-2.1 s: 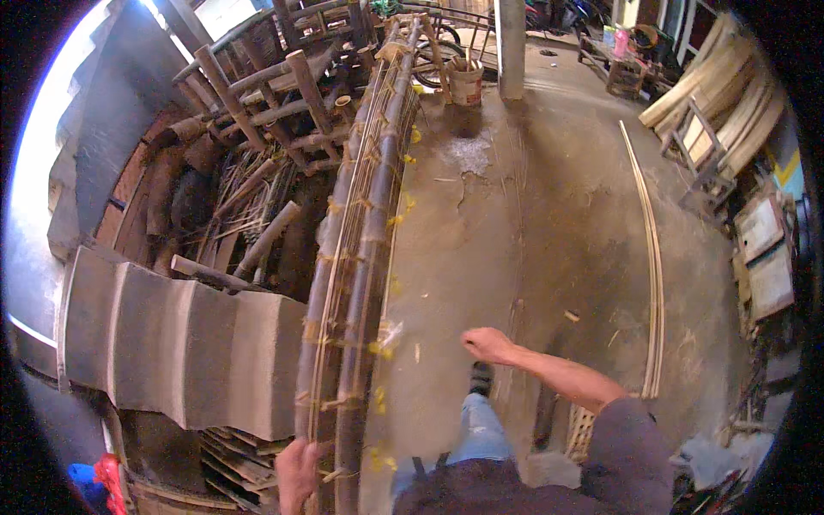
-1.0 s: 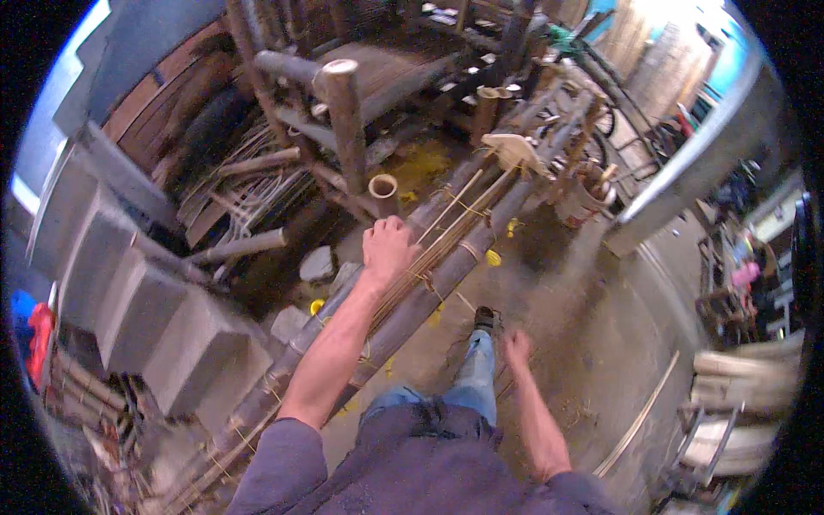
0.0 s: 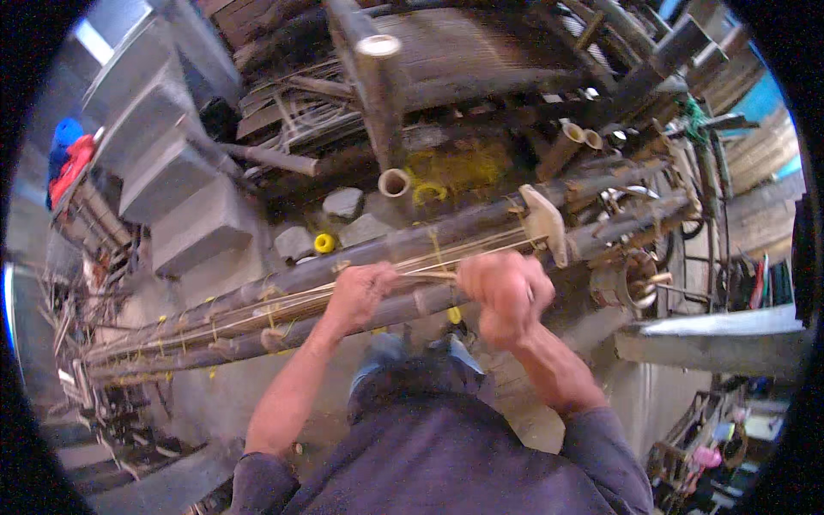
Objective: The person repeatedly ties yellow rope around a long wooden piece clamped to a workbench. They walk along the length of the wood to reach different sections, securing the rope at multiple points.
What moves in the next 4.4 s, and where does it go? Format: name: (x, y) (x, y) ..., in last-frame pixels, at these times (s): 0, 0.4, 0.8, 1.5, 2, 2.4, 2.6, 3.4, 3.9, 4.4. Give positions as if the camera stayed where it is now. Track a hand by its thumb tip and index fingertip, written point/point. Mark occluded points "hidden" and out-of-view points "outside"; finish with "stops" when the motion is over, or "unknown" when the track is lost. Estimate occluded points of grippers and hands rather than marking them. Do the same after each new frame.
long thin bamboo strip: (315, 291) (334, 289) (359, 282) (331, 296) (398, 284) (398, 284) (398, 284) (370, 298) (319, 324) (319, 324)
yellow twine bundle: (455, 314) (455, 314) (455, 314) (389, 232) (453, 210) (448, 208) (448, 208) (448, 208) (448, 208) hidden
yellow twine bundle: hidden hidden hidden hidden hidden hidden hidden (485, 180) (493, 137) hidden
yellow twine bundle: hidden hidden hidden hidden hidden (504, 193) (504, 193) (495, 280) (486, 329) hidden
left hand: (398, 274)/(390, 283) (392, 271)/(379, 280) (424, 271)/(422, 265) (446, 276)/(446, 269) (441, 198)/(445, 210) (431, 195)/(420, 196) (440, 194)/(432, 195) (533, 251)/(525, 253) (509, 178)/(511, 190) (369, 182)/(364, 179)
right hand: (517, 270)/(507, 280) (533, 227)/(517, 225) (478, 367)/(485, 350) (414, 197)/(418, 197) (418, 346)/(423, 347) (568, 245)/(565, 237) (579, 271)/(580, 266) (494, 175)/(491, 170) (508, 329)/(500, 323) (420, 375)/(412, 352)

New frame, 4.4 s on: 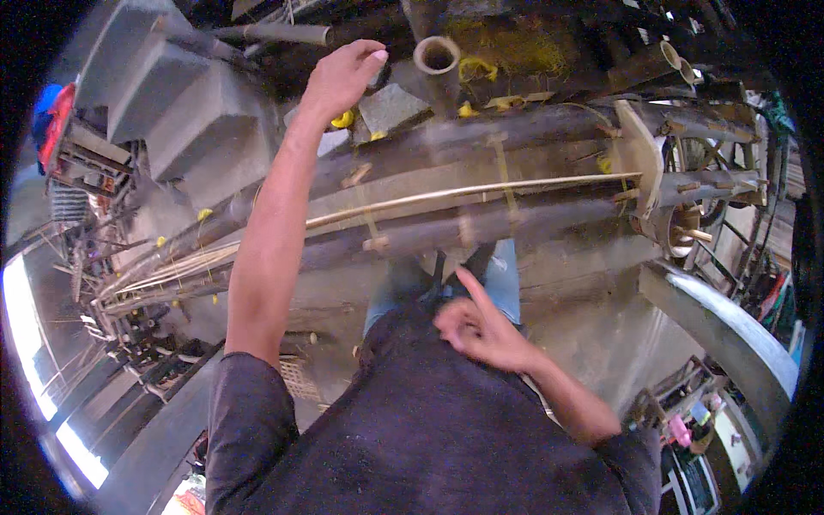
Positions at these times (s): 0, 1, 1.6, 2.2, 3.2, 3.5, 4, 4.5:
long thin bamboo strip: (328, 216) (328, 216) (328, 216) (290, 228) stops
yellow twine bundle: hidden (315, 99) (343, 122) hidden hidden hidden hidden hidden
yellow twine bundle: hidden hidden hidden (262, 367) (303, 154) (240, 127) (216, 186) hidden
left hand: (390, 57)/(383, 54) (369, 128)/(365, 161) (354, 173)/(354, 161) (268, 231)/(271, 216) (286, 129)/(292, 142) (250, 158)/(260, 147) (209, 203)/(218, 192) (180, 237)/(185, 226)
right hand: (450, 319)/(442, 285) (362, 309)/(374, 306) (412, 253)/(408, 245) (247, 282)/(251, 277) (288, 304)/(288, 299) (262, 226)/(273, 221) (275, 222)/(281, 218) (258, 311)/(263, 311)

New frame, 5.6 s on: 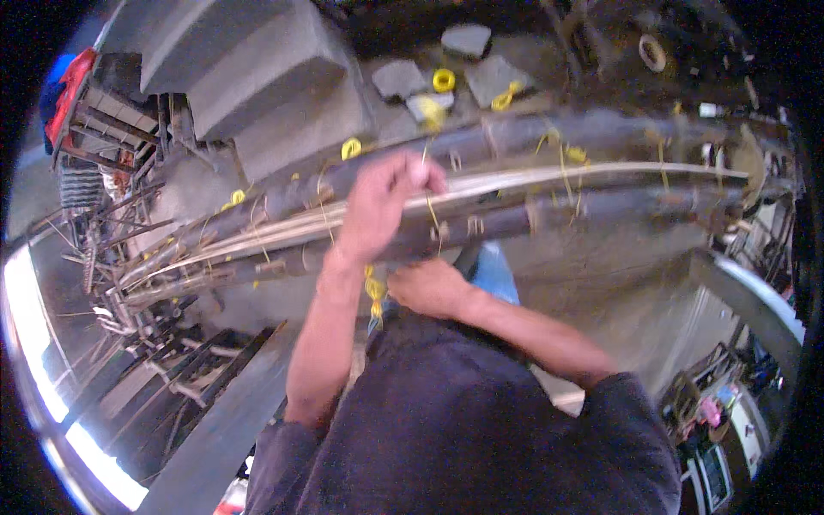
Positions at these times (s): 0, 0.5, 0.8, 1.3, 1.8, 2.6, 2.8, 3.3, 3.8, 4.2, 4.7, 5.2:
long thin bamboo strip: (337, 210) (337, 210) (337, 210) (313, 206) (385, 189) (385, 189) (385, 189) (252, 241) (281, 230) (281, 230) (281, 230) (290, 227)
yellow twine bundle: (375, 290) (453, 251) (453, 251) (453, 251) hidden hidden hidden hidden hidden hidden hidden hidden
yellow twine bundle: hidden hidden (342, 276) (315, 160) (345, 165) (249, 197) (249, 197) hidden hidden hidden hidden hidden
yellow twine bundle: hidden hidden hidden hidden hidden hidden (304, 300) (282, 342) hidden hidden hidden hidden
left hand: (425, 164)/(427, 179) (343, 85)/(341, 78) (295, 184)/(302, 168) (347, 217)/(347, 213) (317, 144)/(327, 159) (223, 206)/(220, 190) (246, 224)/(245, 206) (250, 238)/(254, 232) (182, 215)/(171, 197) (205, 255)/(208, 243) (191, 253)/(196, 243) (272, 248)/(273, 228)
right hand: (406, 290)/(411, 286) (437, 247)/(452, 219) (363, 296)/(366, 290) (311, 120)/(325, 120) (347, 276)/(336, 262) (317, 295)/(326, 282) (319, 327)/(326, 321) (288, 341)/(295, 327) (335, 235)/(342, 224) (338, 211)/(345, 206) (433, 237)/(432, 244) (251, 294)/(256, 290)

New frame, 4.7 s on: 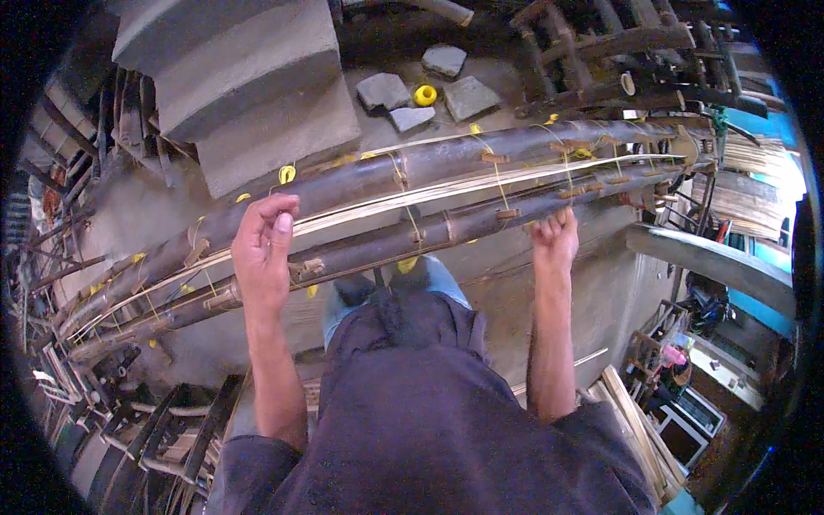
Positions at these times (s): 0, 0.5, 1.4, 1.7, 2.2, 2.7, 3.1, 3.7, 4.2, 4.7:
long thin bamboo strip: (406, 197) (370, 208) (378, 203) (378, 203) (281, 217) (361, 197) (397, 183) (397, 183) (272, 224) (306, 212)
yellow twine bundle: hidden (536, 305) (288, 120) (327, 135) hidden hidden hidden hidden hidden hidden
yellow twine bundle: hidden hidden hidden hidden (209, 244) (292, 177) (303, 140) hidden hidden hidden
yellow twine bundle: (287, 174) (287, 174) (287, 174) (287, 174) (287, 174) (276, 319) (316, 309) hidden hidden hidden
left hand: (286, 214)/(292, 201) (391, 219)/(386, 196) (399, 120)/(391, 147) (336, 107)/(325, 112) (280, 246)/(279, 226) (281, 243)/(273, 245) (272, 148)/(274, 164) (217, 259)/(217, 241) (218, 251)/(218, 247) (213, 258)/(210, 252)
right hand: (540, 205)/(534, 213) (449, 251)/(447, 248) (415, 253)/(411, 239) (434, 305)/(424, 287) (225, 274)/(226, 271) (268, 300)/(275, 292) (311, 237)/(304, 227) (216, 335)/(219, 325) (179, 179)/(185, 190) (155, 191)/(160, 204)

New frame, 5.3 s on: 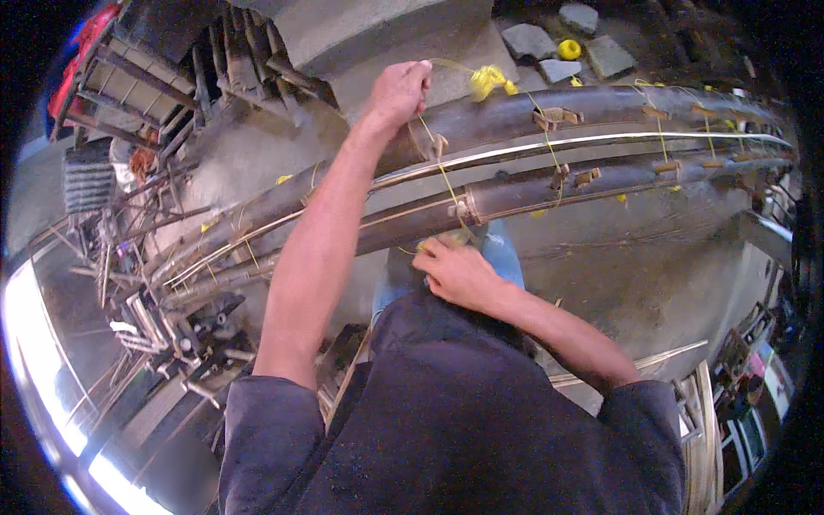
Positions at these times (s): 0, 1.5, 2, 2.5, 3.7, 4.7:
long thin bamboo strip: (528, 147) (376, 186) (321, 214) stops
yellow twine bundle: (489, 82) (396, 113) hidden hidden hidden hidden
yellow twine bundle: hidden (376, 177) (344, 131) (342, 269) hidden hidden
yellow twine bundle: hidden hidden hidden hidden (300, 270) (232, 224)
left hand: (421, 70)/(417, 84) (325, 206)/(330, 201) (309, 173)/(313, 181) (318, 185)/(316, 195) (226, 196)/(231, 185) (237, 220)/(248, 220)
right hand: (422, 275)/(419, 264) (328, 286)/(335, 281) (367, 175)/(379, 178) (372, 250)/(377, 265) (307, 276)/(312, 267) (277, 296)/(284, 293)

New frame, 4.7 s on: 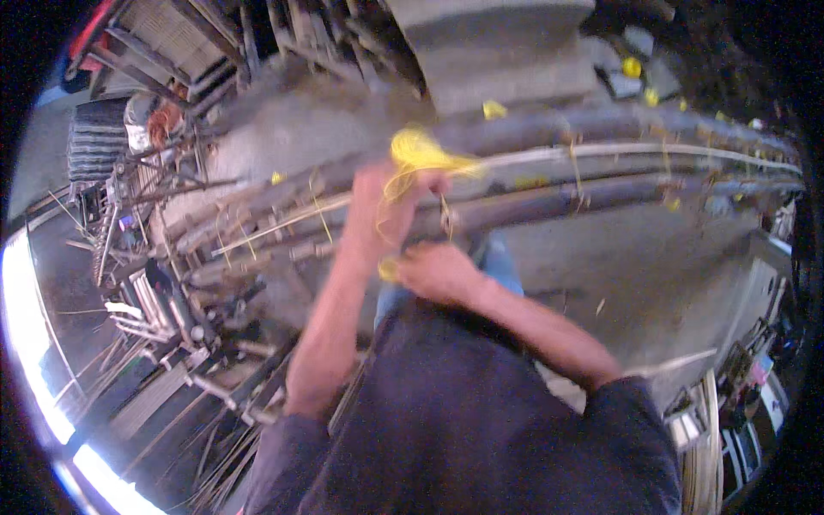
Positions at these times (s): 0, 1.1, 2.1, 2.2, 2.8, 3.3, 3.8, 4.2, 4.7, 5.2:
long thin bamboo strip: (566, 152) (430, 182) (451, 171) (460, 168) (377, 187) (339, 203) (376, 192) (382, 184) (333, 200) (337, 207)
yellow twine bundle: (422, 152) (384, 69) hidden hidden hidden hidden hidden hidden hidden hidden
yellow twine bundle: hidden hidden (277, 257) (285, 314) (338, 274) (338, 274) (338, 274) hidden hidden hidden
yellow twine bundle: hidden hidden hidden hidden hidden (207, 267) (239, 202) (291, 162) hidden hidden
yellow twine bundle: hidden hidden hidden hidden hidden hidden hidden hidden (196, 310) (225, 205)
left hand: (422, 150)/(427, 156) (344, 202)/(347, 203) (328, 214)/(329, 218) (327, 216)/(328, 222) (261, 122)/(267, 126) (235, 239)/(248, 237) (254, 249)/(264, 245) (265, 156)/(269, 159) (247, 253)/(249, 251) (247, 246)/(249, 243)
right hand: (410, 276)/(416, 272) (295, 124)/(317, 119) (274, 239)/(282, 242) (288, 295)/(299, 293) (313, 346)/(301, 311) (181, 259)/(178, 248) (272, 311)/(281, 308) (271, 316)/(268, 300) (191, 304)/(195, 296) (207, 187)/(217, 178)

